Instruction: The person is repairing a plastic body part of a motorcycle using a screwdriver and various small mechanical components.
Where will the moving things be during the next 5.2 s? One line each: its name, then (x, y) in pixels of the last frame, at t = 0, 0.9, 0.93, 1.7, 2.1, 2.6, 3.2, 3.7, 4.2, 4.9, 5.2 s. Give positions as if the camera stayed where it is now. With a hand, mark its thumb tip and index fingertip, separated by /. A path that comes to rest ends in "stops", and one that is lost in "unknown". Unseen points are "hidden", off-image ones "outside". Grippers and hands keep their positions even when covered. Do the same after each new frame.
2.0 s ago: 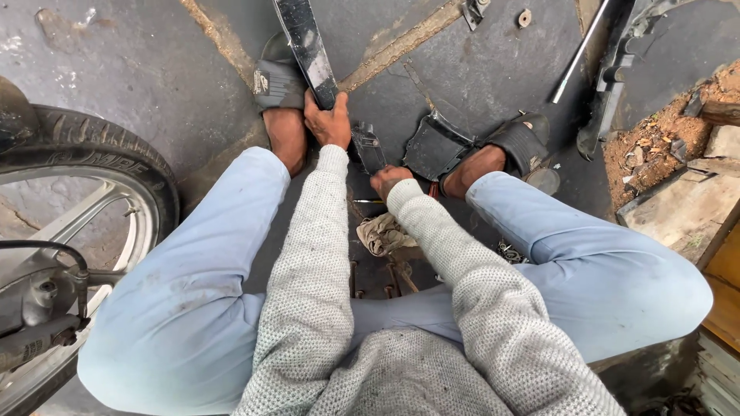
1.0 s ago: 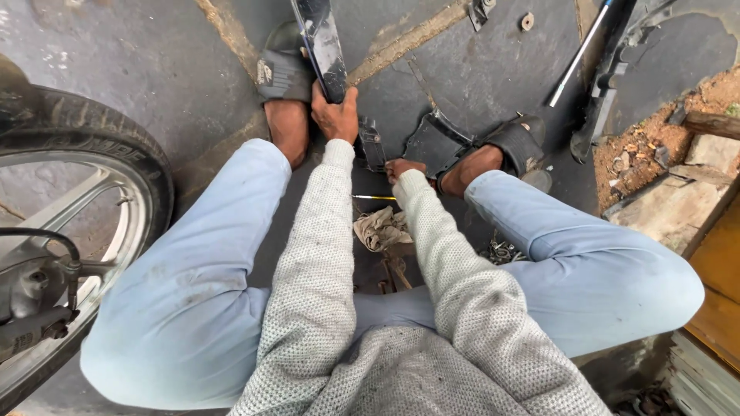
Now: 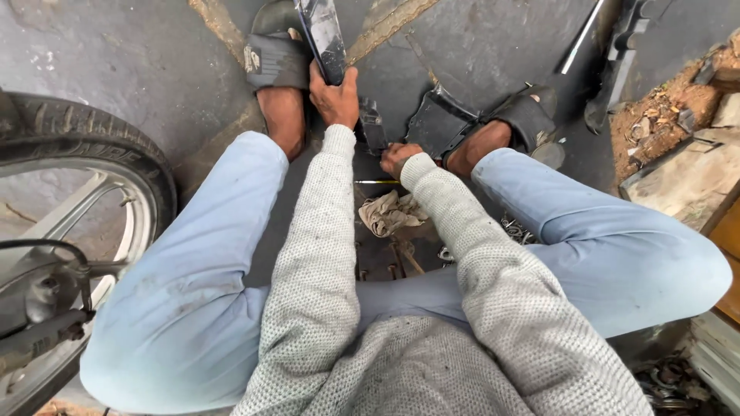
long black plastic motorcycle side panel: (331, 55) (333, 62) (333, 61) (331, 62) (330, 68) (330, 69) (324, 64) (326, 70) (325, 57) (323, 64) (320, 63)
left hand: (349, 74)/(326, 61) (354, 70)/(330, 56) (353, 70)/(331, 57) (352, 73)/(329, 57) (350, 79)/(324, 60) (352, 78)/(328, 58) (351, 73)/(327, 59) (349, 78)/(329, 61) (350, 76)/(329, 58) (347, 81)/(327, 61) (342, 60)/(325, 46)
right hand: (389, 166)/(386, 164) (381, 153)/(384, 159) (382, 151)/(384, 158) (388, 169)/(385, 156) (386, 157)/(390, 154) (388, 158)/(390, 159) (387, 149)/(390, 148) (390, 166)/(395, 156) (390, 153)/(389, 147) (391, 170)/(385, 163) (405, 130)/(403, 123)

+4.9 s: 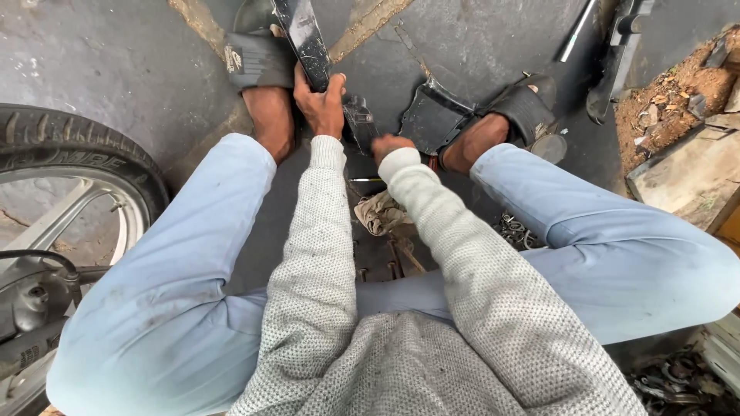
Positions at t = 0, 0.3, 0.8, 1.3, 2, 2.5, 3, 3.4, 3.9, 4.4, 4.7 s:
long black plastic motorcycle side panel: (313, 55) (309, 54) (351, 87) (340, 190) (259, 253) (210, 207) (307, 223) (317, 202) outside outside outside
small red-handled screwdriver: hidden hidden outside (598, 205) (589, 215) (557, 203) (577, 93) (426, 142) hidden hidden hidden
left hand: (339, 74)/(318, 52) (332, 52)/(315, 36) unknown
right hand: (388, 163)/(382, 156) (402, 122)/(400, 114) outside (568, 223)/(539, 216) (534, 245)/(529, 233) (495, 233)/(514, 230) (556, 111)/(524, 130) (431, 150)/(432, 141) outside unknown

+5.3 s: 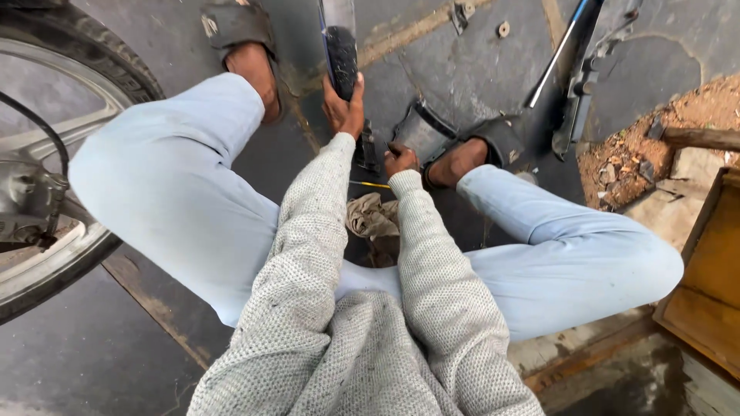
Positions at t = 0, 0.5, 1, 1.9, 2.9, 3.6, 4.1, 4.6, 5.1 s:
long black plastic motorcycle side panel: (341, 52) (341, 71) (344, 71) (357, 55) (361, 62) (352, 65) (344, 68) (341, 71) (350, 74)
left hand: (361, 75)/(334, 69) (357, 74)/(328, 69) (359, 75)/(333, 67) (372, 69)/(343, 61) (376, 82)/(346, 65) (372, 98)/(344, 75) (366, 103)/(336, 78) (363, 113)/(344, 97) (368, 113)/(357, 103)
right hand: (390, 152)/(391, 147) (384, 176)/(385, 172) (385, 174)/(382, 170) (387, 191)/(378, 185) (380, 178)/(385, 177) (375, 190)/(379, 185) (379, 193)/(377, 180) (372, 192)/(375, 189) (370, 183)/(372, 185)

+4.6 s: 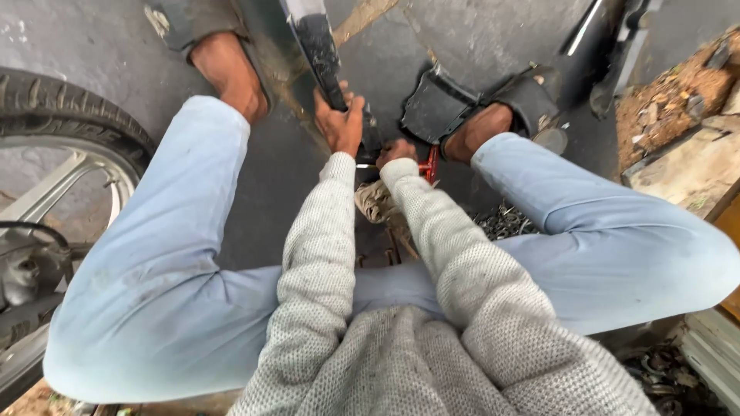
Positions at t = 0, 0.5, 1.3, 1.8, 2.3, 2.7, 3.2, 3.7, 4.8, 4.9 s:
long black plastic motorcycle side panel: (320, 52) (331, 59) (332, 54) (332, 51) (338, 56) (330, 62) (332, 62) (335, 55) (334, 45) (333, 41)
left hand: (356, 101)/(330, 82) (361, 105)/(347, 93) (361, 100)/(347, 91) (361, 105)/(345, 87) (361, 97)/(348, 85) (356, 97)/(342, 87) (357, 98)/(344, 92) (358, 94)/(345, 85) (362, 90)/(351, 80) (359, 88)/(348, 77)

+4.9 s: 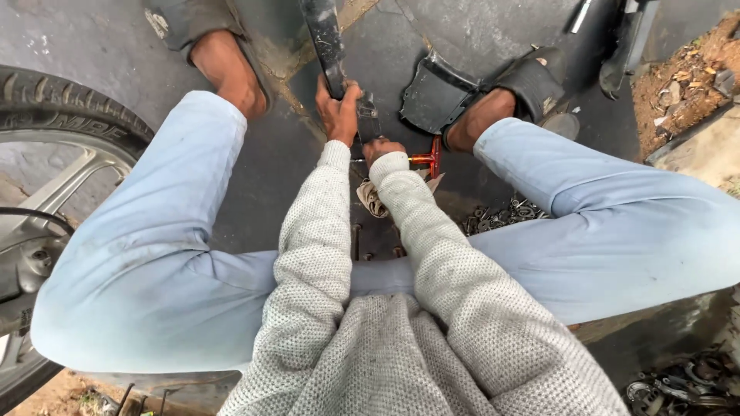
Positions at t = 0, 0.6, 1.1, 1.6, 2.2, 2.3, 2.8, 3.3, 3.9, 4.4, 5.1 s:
long black plastic motorcycle side panel: (327, 44) (288, 48) (302, 39) (290, 38) (243, 62) (240, 61) (236, 72) (248, 67) (244, 79) stops
small red-handled screwdriver: hidden (375, 144) (358, 136) stops
left hand: (354, 87)/(344, 78) (315, 63)/(300, 46) (324, 51)/(314, 44) (316, 52)/(307, 45) (306, 75)/(274, 76) (309, 78)/(274, 79) (311, 100)/(263, 97) (358, 80)/(371, 74) (352, 82)/(360, 80) (357, 85)/(359, 82) (362, 91)/(368, 82)
right hand: (375, 157)/(376, 149) (368, 144)/(380, 142) (499, 69)/(508, 70) (506, 64)/(517, 55) (428, 45)/(429, 39) (406, 65)/(405, 61) (358, 94)/(363, 84) (371, 104)/(374, 91) (374, 110)/(382, 95) (376, 107)/(375, 99) (378, 105)/(381, 98)

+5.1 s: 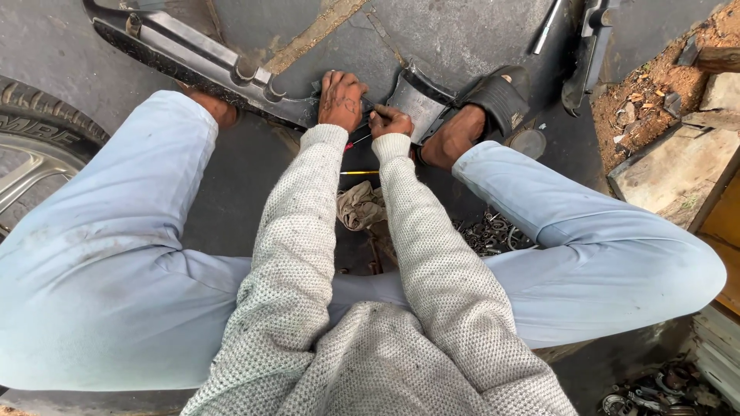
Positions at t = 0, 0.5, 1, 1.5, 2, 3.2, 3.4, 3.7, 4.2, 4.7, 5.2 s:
yellow screwdriver with red T-handle: (370, 172) (370, 172) (370, 172) (370, 172) (370, 172) (374, 180) (388, 154) (413, 137) (387, 139) stops
left hand: (357, 99)/(363, 91) (362, 106)/(365, 94) (359, 104)/(362, 94) (362, 105)/(361, 103) stops
right hand: (373, 114)/(375, 108) (372, 113)/(373, 107) (370, 113)/(373, 107) (367, 114)/(371, 107) (366, 113)/(372, 107) (377, 182)/(384, 165) (382, 168)/(395, 162) (414, 160)/(425, 139) (398, 157)/(405, 137) stops

